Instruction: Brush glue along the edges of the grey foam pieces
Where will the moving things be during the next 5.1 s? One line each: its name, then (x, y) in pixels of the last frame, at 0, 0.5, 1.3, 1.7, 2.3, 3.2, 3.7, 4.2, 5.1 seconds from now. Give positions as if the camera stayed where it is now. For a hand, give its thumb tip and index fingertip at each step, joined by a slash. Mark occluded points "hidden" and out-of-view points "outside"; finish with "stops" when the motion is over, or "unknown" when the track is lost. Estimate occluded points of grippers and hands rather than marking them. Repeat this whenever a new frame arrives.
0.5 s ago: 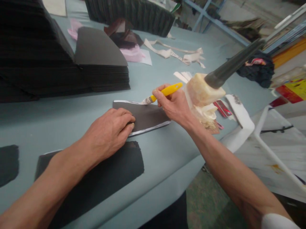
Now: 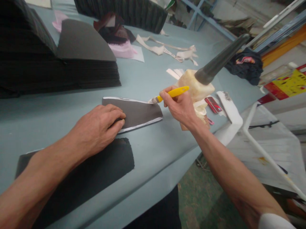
yellow-handled glue brush: (168, 95) (186, 91) (144, 92) (169, 97) (190, 121) (232, 150) (237, 155) hidden hidden
tapered grey foam piece: (134, 114) (134, 114) (134, 114) (134, 114) (134, 114) (137, 105) (104, 126) (54, 202) hidden
left hand: (124, 121)/(124, 123) (123, 121)/(125, 121) (123, 122)/(125, 122) (127, 126)/(125, 120) (126, 128)/(126, 115) (123, 117)/(125, 113) (44, 159)/(34, 164) unknown
right hand: (158, 91)/(161, 99) (175, 86)/(174, 94) (130, 87)/(136, 95) (158, 92)/(161, 99) (184, 114)/(181, 120) (224, 148)/(210, 142) (193, 156)/(203, 163) unknown

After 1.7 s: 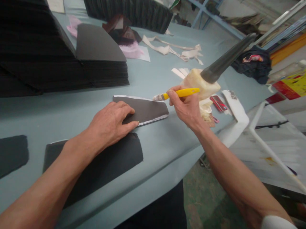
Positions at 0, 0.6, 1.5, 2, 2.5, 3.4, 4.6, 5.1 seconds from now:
yellow-handled glue brush: (176, 94) (196, 117) (238, 142) (243, 146) (276, 216) hidden (160, 147) (152, 135)
tapered grey foam piece: (141, 110) (141, 110) (145, 102) (122, 118) (83, 179) (22, 226) (87, 162) (97, 153)
left hand: (135, 121)/(133, 116) (135, 124)/(134, 112) (132, 113)/(134, 109) (77, 143)/(72, 145) outside unknown
right hand: (166, 90)/(168, 97) (191, 110)/(188, 117) (230, 140)/(217, 134) (200, 147)/(210, 154) outside unknown

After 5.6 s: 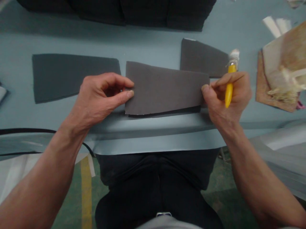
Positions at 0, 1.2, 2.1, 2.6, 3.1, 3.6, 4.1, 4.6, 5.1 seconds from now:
tapered grey foam piece: (166, 89) (167, 92) (166, 95) (166, 94) (165, 94) (164, 94) (165, 95) stops
left hand: (134, 94)/(134, 87) (139, 92)/(134, 93) (139, 93)/(133, 93) (138, 96)/(134, 94) (137, 98)/(135, 95) (139, 98)/(135, 96) (139, 102)/(139, 96) stops
right hand: (200, 87)/(215, 86) (207, 91)/(212, 88) (204, 94)/(210, 93) (204, 94)/(210, 94) (200, 96)/(204, 94) (197, 98)/(203, 99) stops

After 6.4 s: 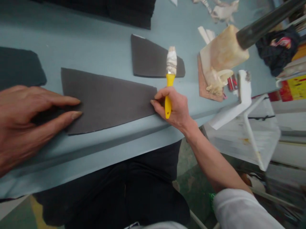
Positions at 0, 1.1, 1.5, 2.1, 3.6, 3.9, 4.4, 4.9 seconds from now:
yellow-handled glue brush: (170, 81) (166, 76) (164, 76) (166, 80) (165, 81) (165, 80) (167, 78) (166, 94)
right hand: (154, 102)/(157, 101) (155, 102)/(154, 98) (156, 103)/(154, 100) (156, 104)/(153, 104) (155, 102)/(151, 101) (154, 101)/(150, 99) (154, 100)/(151, 98) (152, 110)/(149, 114)

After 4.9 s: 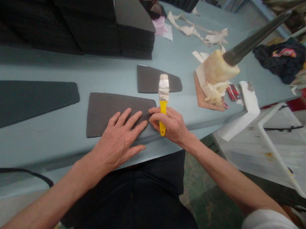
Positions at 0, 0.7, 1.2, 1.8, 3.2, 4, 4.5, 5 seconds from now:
yellow-handled glue brush: (164, 105) (155, 109) (156, 107) (154, 103) (160, 102) (167, 102) stops
left hand: (142, 143)/(146, 122) (136, 132)/(130, 111) (114, 119)/(110, 102) (115, 117)/(110, 102) (92, 138)/(95, 124) (86, 139)/(95, 122) (86, 138)/(90, 125) (87, 138)/(94, 122)
right hand: (153, 119)/(151, 122) (148, 118)/(144, 121) (147, 116)/(146, 120) (144, 115)/(142, 113) (146, 128)/(150, 114) (149, 122)/(154, 110) (150, 120)/(154, 111) (150, 118)/(154, 112)

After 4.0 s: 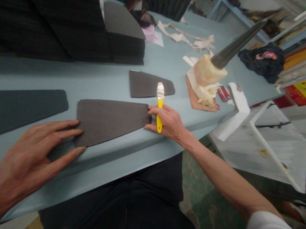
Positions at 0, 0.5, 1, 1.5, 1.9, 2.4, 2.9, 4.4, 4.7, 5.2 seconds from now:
yellow-handled glue brush: (160, 107) (159, 108) (160, 108) (161, 108) (161, 108) (162, 108) (141, 113) (137, 119) (136, 118) (135, 112)
left hand: (76, 150)/(85, 131) (76, 149)/(81, 134) (77, 149)/(85, 132) (80, 147)/(82, 135) (81, 147)/(81, 135) (79, 150)/(83, 137) (79, 152)/(83, 138) (107, 128)/(106, 110) (117, 121)/(108, 103) (110, 116)/(99, 101)
right hand: (144, 127)/(148, 115) (144, 126)/(148, 116) (145, 124)/(148, 117) (145, 124)/(150, 118) (147, 124)/(150, 119) (150, 123)/(151, 118) (130, 133)/(130, 129) (126, 132)/(126, 131) (126, 132)/(125, 129) (126, 123)/(123, 123)

